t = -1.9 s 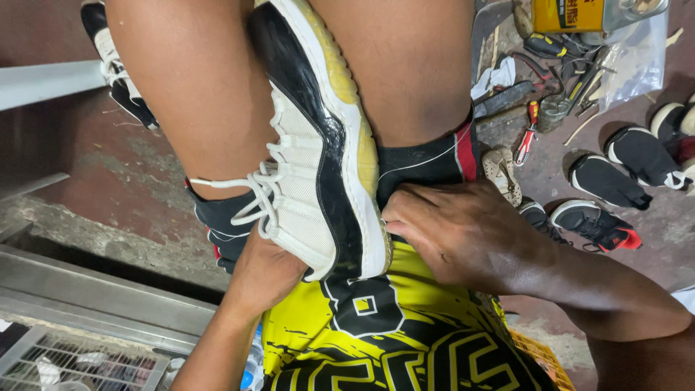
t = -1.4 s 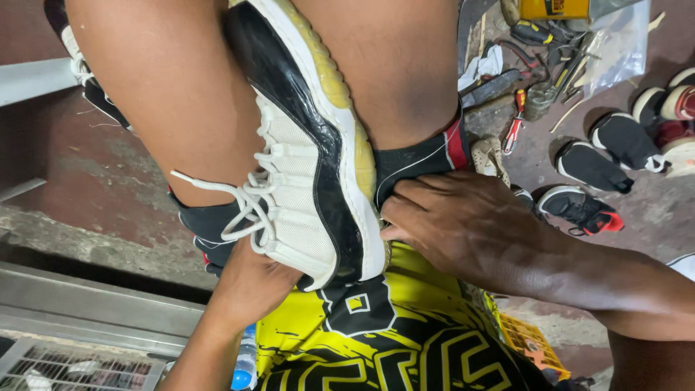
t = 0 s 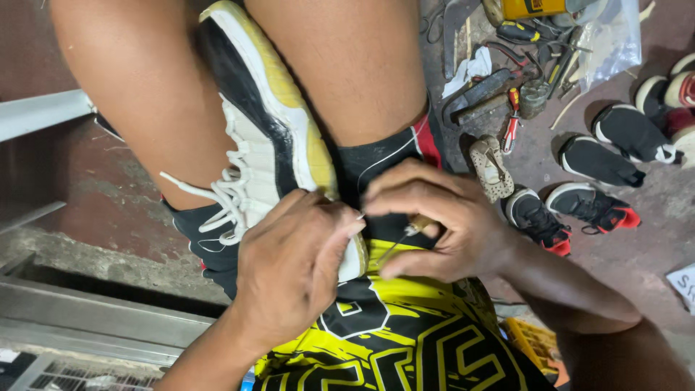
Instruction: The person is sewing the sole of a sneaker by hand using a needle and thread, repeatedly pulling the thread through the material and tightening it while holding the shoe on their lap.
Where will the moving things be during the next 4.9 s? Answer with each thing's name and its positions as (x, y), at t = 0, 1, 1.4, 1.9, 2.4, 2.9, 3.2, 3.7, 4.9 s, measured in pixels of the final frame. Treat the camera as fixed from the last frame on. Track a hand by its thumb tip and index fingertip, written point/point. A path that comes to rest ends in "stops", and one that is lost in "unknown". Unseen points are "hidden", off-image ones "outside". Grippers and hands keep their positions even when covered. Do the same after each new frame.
white and black sneaker: (280, 147) (269, 150) (273, 148) (295, 166) (284, 161) (323, 152) (325, 149) (325, 151) (290, 158)
wooden-handled sewing awl: (415, 227) hidden hidden (411, 228) (381, 221) (403, 216) (405, 213) (404, 215) (388, 222)
white sewing thread: (361, 217) (424, 163) (385, 185) (377, 215) (363, 208) (392, 203) (368, 222) (380, 216) (374, 211)
left hand: (348, 226)/(350, 216) (384, 270)/(345, 161) (391, 257)/(352, 151) (283, 269)/(282, 253) (259, 254)/(247, 282) (268, 254)/(226, 238) (181, 220)/(142, 228) (265, 233)/(237, 220) (194, 269)/(183, 295)
right hand: (381, 272)/(378, 210) (615, 42)/(618, 35) (406, 234)/(393, 207) (393, 256)/(381, 199) (341, 264)/(353, 182) (364, 251)/(381, 175) (369, 248)/(384, 177) (369, 249)/(383, 177) (345, 254)/(357, 176)

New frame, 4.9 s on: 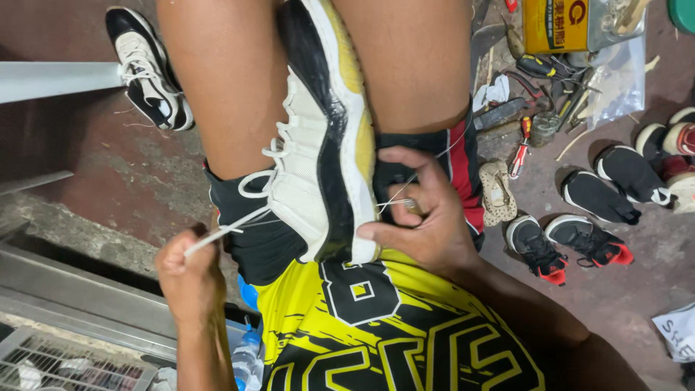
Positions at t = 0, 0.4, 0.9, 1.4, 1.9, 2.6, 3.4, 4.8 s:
white and black sneaker: (324, 136) (324, 134) (319, 136) (321, 135) (323, 133) (342, 137) (313, 152) (325, 142)
wooden-handled sewing awl: (410, 205) (411, 203) (408, 208) (426, 216) (423, 211) (418, 203) (437, 229) (381, 212)
white sewing thread: (395, 198) (395, 196) (393, 195) (394, 197) (404, 205) (386, 191) (411, 169) (411, 169)
left hand: (209, 242)/(196, 266) (215, 233)/(189, 210) (314, 226)/(307, 230) (304, 221)/(301, 233) (306, 237)/(312, 218) (313, 239)/(304, 249) (302, 233)/(305, 201) (347, 247)/(349, 209)
right hand: (366, 234)/(385, 159) (370, 236)/(385, 161) (366, 240)/(376, 162) (397, 255)/(407, 152) (403, 225)/(401, 212) (388, 204)/(405, 218) (416, 229)/(396, 210) (412, 217)/(385, 210)

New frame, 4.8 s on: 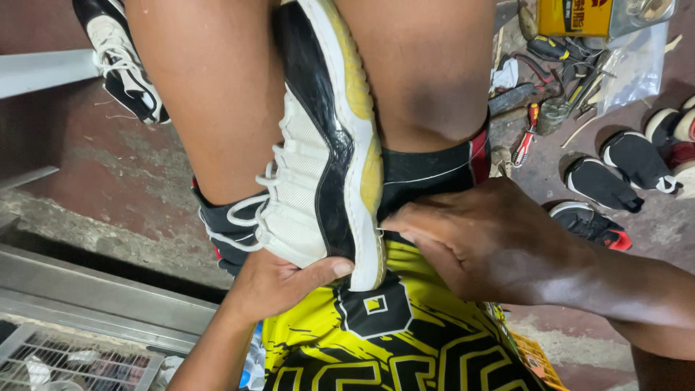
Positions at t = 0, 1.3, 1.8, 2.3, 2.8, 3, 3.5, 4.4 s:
white and black sneaker: (324, 152) (386, 156) (385, 140) (345, 155) (331, 159) (332, 156) (332, 153) (335, 159)
wooden-handled sewing awl: (384, 230) (472, 197) (468, 195) hidden hidden hidden hidden hidden
white sewing thread: (424, 178) (424, 178) (266, 283) (427, 175) (424, 178) (426, 176) (424, 169) (429, 174)
left hand: (347, 265)/(350, 223) (166, 267)/(149, 257) (245, 290)/(248, 287) (293, 246)/(303, 259) (312, 242)/(313, 225) (317, 244)/(317, 207) (315, 241)/(316, 210) (317, 252)/(325, 231)
right hand: (417, 236)/(388, 228) (446, 202)/(442, 203) (439, 198)/(434, 196) (415, 223)/(406, 218) (404, 238)/(395, 229) (407, 235)/(401, 230) (411, 235)/(391, 226) (402, 245)/(407, 228)

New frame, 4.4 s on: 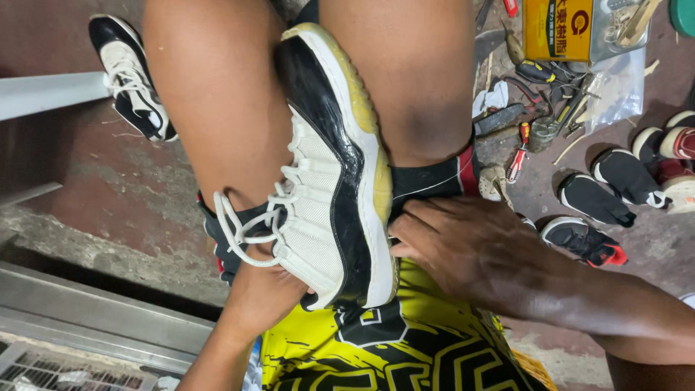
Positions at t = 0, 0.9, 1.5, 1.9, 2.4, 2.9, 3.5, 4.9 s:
white and black sneaker: (335, 172) (336, 157) (327, 151) (323, 145) (326, 146) (338, 148) (331, 165) (321, 164)
wooden-handled sewing awl: hidden (480, 225) (435, 240) (522, 236) (628, 113) (531, 170) (417, 238) (448, 242)
white sewing thread: (426, 188) (413, 219) (391, 231) (444, 244) (434, 208) (443, 197) (405, 226) (404, 229)
left hand: (315, 262)/(323, 241) (307, 274)/(280, 259) (385, 243)/(387, 230) (409, 273)/(424, 197) (424, 281)/(412, 178) (439, 271)/(440, 175) (311, 274)/(303, 268) (311, 253)/(311, 264)
right hand: (399, 257)/(403, 240) (439, 241)/(501, 227) (399, 268)/(392, 211) (485, 255)/(486, 244) (596, 107)/(592, 111) (437, 248)/(425, 220) (379, 278)/(392, 198) (417, 283)/(436, 176)

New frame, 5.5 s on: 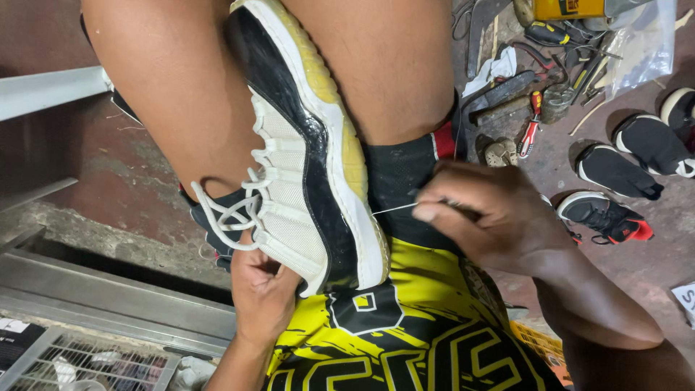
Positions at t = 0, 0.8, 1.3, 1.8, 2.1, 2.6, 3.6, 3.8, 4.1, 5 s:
white and black sneaker: (309, 152) (318, 158) (291, 150) (300, 167) (301, 165) (308, 155) (318, 154) (315, 157) (322, 167) (323, 159)
wooden-handled sewing awl: (454, 204) (425, 180) (478, 150) (381, 243) (383, 239) (376, 222) (373, 223) (372, 223) (427, 204) (391, 206)
white sewing thread: (395, 209) (385, 224) (397, 194) (440, 187) (440, 187) (440, 187) (308, 244) (287, 253) (258, 266) (373, 233)
left hand: (303, 254)/(299, 229) (318, 259)/(324, 238) (320, 260)/(318, 241) (305, 263)/(309, 204) (312, 261)/(313, 204) (329, 262)/(329, 230) (341, 260)/(343, 222) (335, 272)/(336, 239) (221, 277)/(237, 294) (235, 276)/(262, 276)
right hand: (417, 213)/(430, 212) (399, 189)/(412, 210) (485, 167)/(447, 158) (386, 249)/(355, 227) (390, 245)/(359, 223) (436, 252)/(386, 205) (381, 227)/(383, 219) (386, 224)/(387, 222) (397, 209)/(391, 206) (404, 209)/(391, 206)

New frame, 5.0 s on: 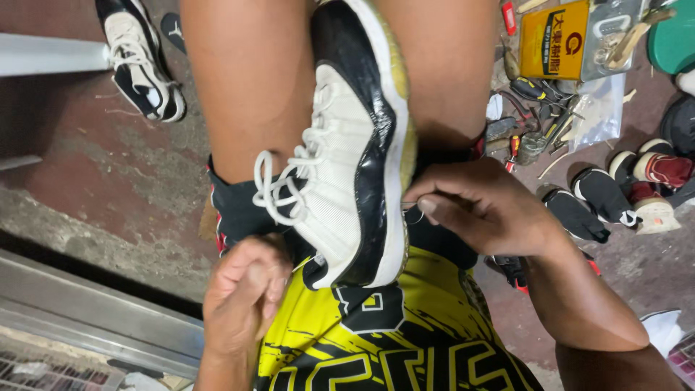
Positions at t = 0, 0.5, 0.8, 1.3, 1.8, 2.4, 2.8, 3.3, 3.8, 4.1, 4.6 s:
white and black sneaker: (356, 152) (347, 154) (348, 165) (349, 166) (343, 168) (346, 161) (346, 155) (349, 147) (345, 150) (332, 134) (334, 126)
wooden-handled sewing awl: (413, 204) (405, 215) hidden hidden hidden hidden hidden hidden (501, 205) (491, 203) (489, 212)
white sewing thread: (416, 217) (440, 164) (438, 166) (436, 169) (433, 172) (428, 182) (425, 188) (422, 196) (429, 199) (445, 188) (458, 200)
left hand: (256, 258)/(280, 262) (326, 231)/(331, 206) (327, 230)/(316, 188) (328, 233)/(327, 194) (316, 249)/(326, 224) (324, 238)/(325, 201) (325, 241)/(330, 208) (330, 236)/(336, 206) (250, 237)/(235, 229) (430, 224)/(436, 195) (434, 209)/(442, 170)
right hand: (426, 208)/(412, 204) (417, 220)/(409, 208) (416, 224)/(409, 214) (419, 228)/(407, 216) (419, 228)/(403, 218) (417, 224)/(403, 219) (404, 222)/(419, 210) (422, 227)/(480, 216) (452, 203)/(506, 207) (445, 207)/(502, 207) (446, 220)/(501, 213)

